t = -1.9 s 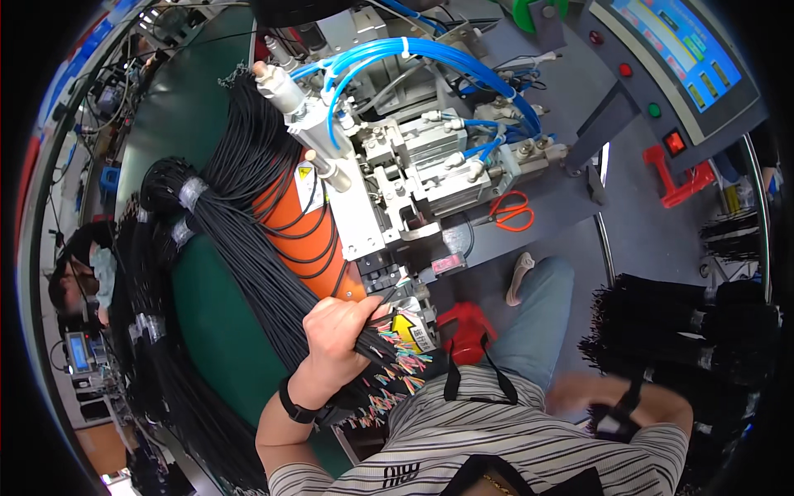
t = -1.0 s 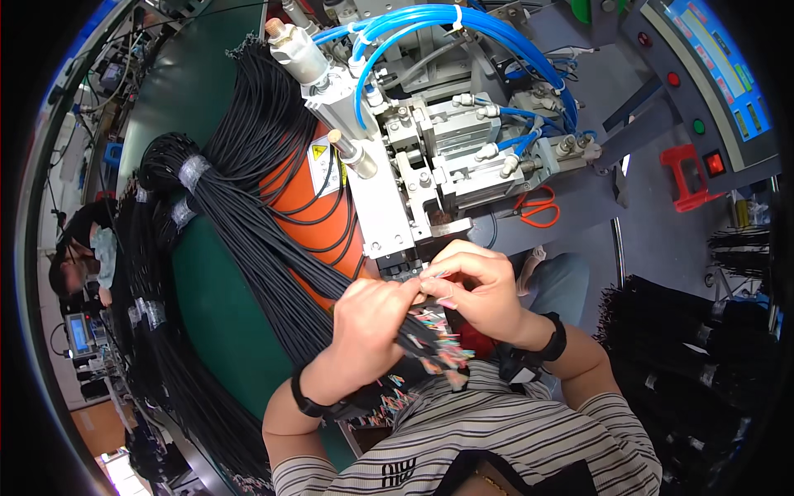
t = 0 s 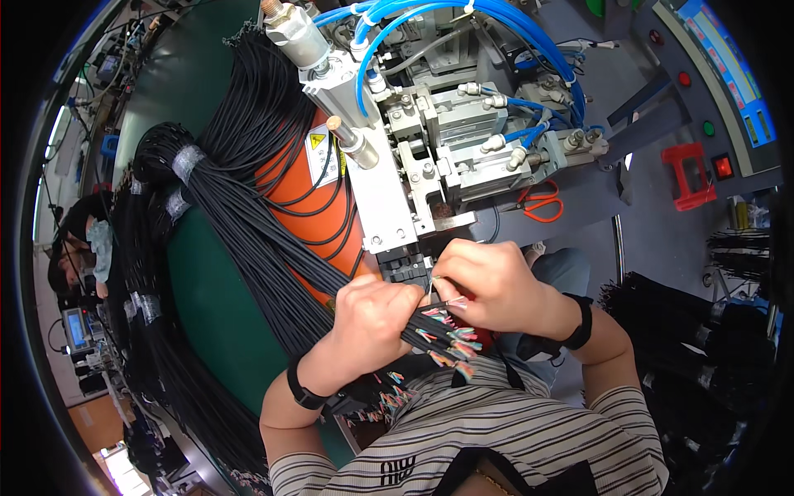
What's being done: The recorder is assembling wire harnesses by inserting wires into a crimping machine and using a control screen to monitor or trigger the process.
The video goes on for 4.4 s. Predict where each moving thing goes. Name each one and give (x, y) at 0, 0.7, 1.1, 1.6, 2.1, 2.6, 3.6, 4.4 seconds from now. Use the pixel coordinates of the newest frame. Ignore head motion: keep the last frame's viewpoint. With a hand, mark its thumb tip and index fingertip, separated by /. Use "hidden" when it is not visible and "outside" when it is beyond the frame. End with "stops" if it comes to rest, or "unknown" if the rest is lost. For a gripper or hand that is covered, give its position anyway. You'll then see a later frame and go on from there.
bundle of black cables with colored wire ends: (305, 265) (308, 267) (308, 267) (288, 269) (299, 267) (303, 267) stops
single black cable: (428, 290) (421, 264) (423, 260) (401, 264) hidden hidden hidden hidden
single black cable: hidden hidden hidden hidden (425, 277) (427, 273) (426, 276) (409, 283)
left hand: (421, 316)/(421, 293) (409, 307)/(424, 268) (413, 299)/(425, 264) (370, 314)/(380, 272) (407, 311)/(415, 278) (417, 307)/(430, 279) (425, 299)/(425, 277) (420, 296)/(408, 294)
right hand: (438, 290)/(437, 280) (437, 272)/(441, 264) (444, 273)/(445, 264) (444, 260)/(440, 252) (438, 281)/(428, 266) (438, 275)/(435, 266) (440, 277)/(425, 269) (428, 287)/(417, 278)

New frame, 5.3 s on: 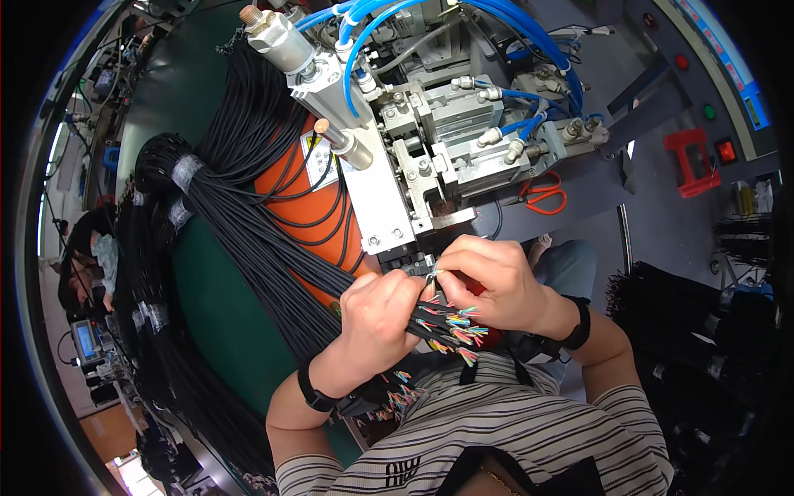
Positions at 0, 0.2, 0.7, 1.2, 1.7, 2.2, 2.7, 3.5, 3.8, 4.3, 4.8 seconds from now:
bundle of black cables with colored wire ends: (305, 267) (306, 268) (304, 268) (305, 268) (305, 269) (284, 267) (288, 272) (289, 275) (285, 258) (272, 248) (296, 270)
single black cable: (428, 279) (427, 268) (423, 264) (426, 259) (425, 260) (404, 263) hidden hidden hidden hidden hidden
left hand: (426, 298)/(420, 287) (421, 297)/(420, 273) (408, 309)/(417, 265) (408, 305)/(420, 262) (414, 302)/(429, 263) (392, 307)/(399, 269) (400, 298)/(396, 288) (410, 301)/(405, 284) (377, 290)/(373, 274) (350, 284)/(339, 272) (409, 298)/(406, 286)
right hand: (444, 279)/(443, 270) (447, 269)/(449, 263) (442, 266)/(443, 259) (442, 263)/(443, 257) (444, 265)/(445, 255) (438, 254)/(442, 248) (421, 297)/(408, 278) (419, 298)/(411, 284) (578, 355)/(572, 352) (660, 358)/(647, 358) (426, 303)/(412, 284)

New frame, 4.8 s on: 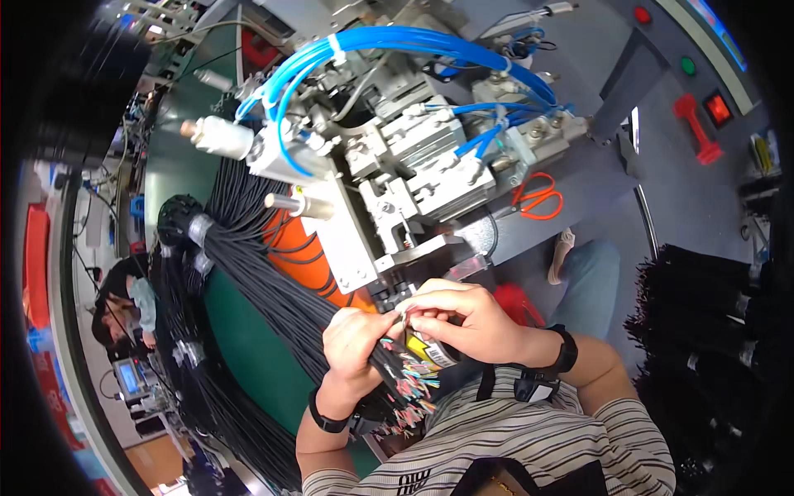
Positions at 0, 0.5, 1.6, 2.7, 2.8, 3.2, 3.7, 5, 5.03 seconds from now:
single black cable: (401, 316) (402, 310) (410, 289) (413, 283) (413, 279) hidden hidden hidden hidden
left hand: (402, 323)/(394, 314) (410, 324)/(397, 317) (403, 330)/(407, 294) (409, 321)/(413, 286) (404, 323)/(408, 288) (382, 320)/(378, 301) (409, 337)/(401, 304) (416, 329)/(404, 317) (416, 330)/(405, 317)
right hand: (415, 327)/(401, 311) (416, 313)/(399, 299) (431, 291)/(434, 285) (432, 284)/(432, 276) (432, 279)/(433, 272) (428, 304)/(419, 296) (417, 299)/(407, 293) (424, 299)/(408, 297) (425, 299)/(409, 297)

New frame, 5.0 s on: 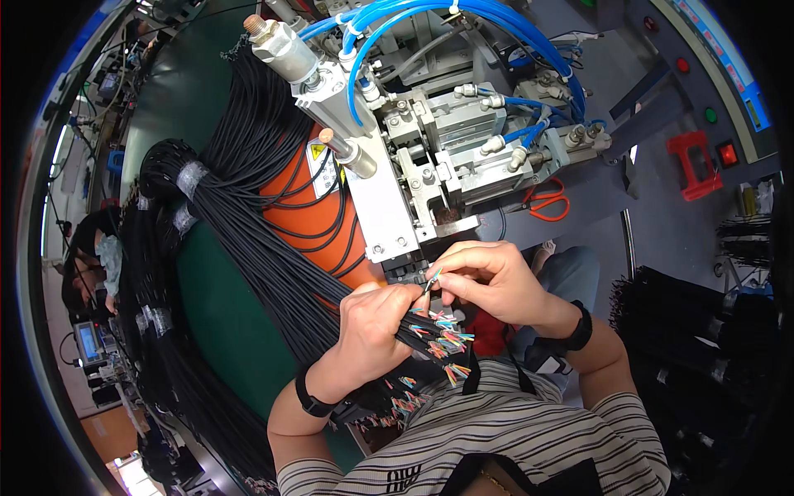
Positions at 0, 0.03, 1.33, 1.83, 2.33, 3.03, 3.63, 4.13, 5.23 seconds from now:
bundle of black cables with colored wire ends: (308, 277) (308, 276) (310, 277) (308, 275) (284, 274) (304, 277) stops
single black cable: (427, 285) (427, 285) (428, 269) (426, 265) hidden hidden hidden hidden hidden
left hand: (426, 313)/(420, 298) (427, 314)/(420, 298) (414, 311)/(431, 273) (410, 308)/(425, 271) (380, 305)/(380, 276) (422, 297)/(420, 282) (423, 298)/(417, 293) (426, 304)/(419, 299) (419, 311)/(420, 292)
right hand: (442, 281)/(425, 278) (442, 281)/(426, 277) (443, 273)/(446, 268) (441, 268)/(444, 259) (415, 307)/(409, 292) (441, 281)/(428, 268) (436, 286)/(420, 263) (434, 282)/(435, 277) (438, 282)/(440, 276)

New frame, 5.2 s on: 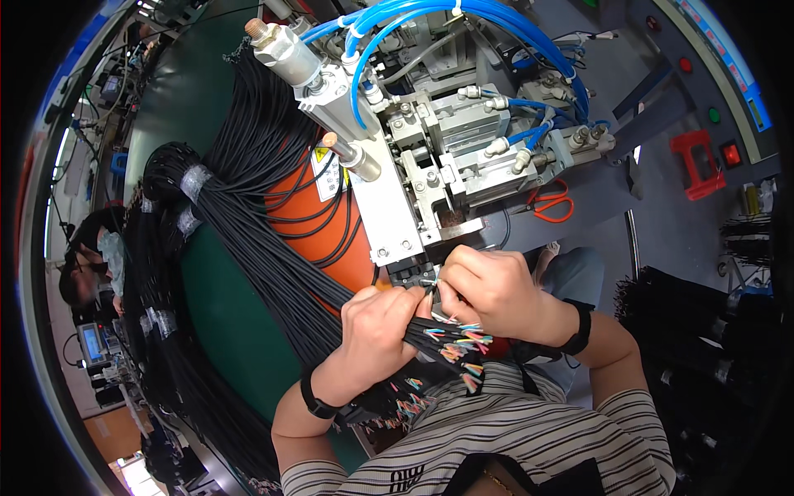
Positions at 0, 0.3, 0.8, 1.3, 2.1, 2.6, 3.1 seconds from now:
single black cable: (428, 288) (430, 271) (432, 268) (431, 264) hidden hidden hidden
single black cable: hidden hidden hidden hidden (417, 294) (411, 292) (431, 284)
left hand: (424, 313)/(425, 294) (413, 320)/(429, 274) (422, 310)/(437, 271) (424, 305)/(435, 270) (416, 306)/(410, 293) (416, 310)/(417, 284) (428, 308)/(425, 282)
right hand: (443, 284)/(445, 278) (449, 276)/(454, 271) (452, 276)/(452, 265) (449, 269)/(449, 260) (438, 310)/(425, 294) (437, 313)/(424, 292) (443, 287)/(430, 274)

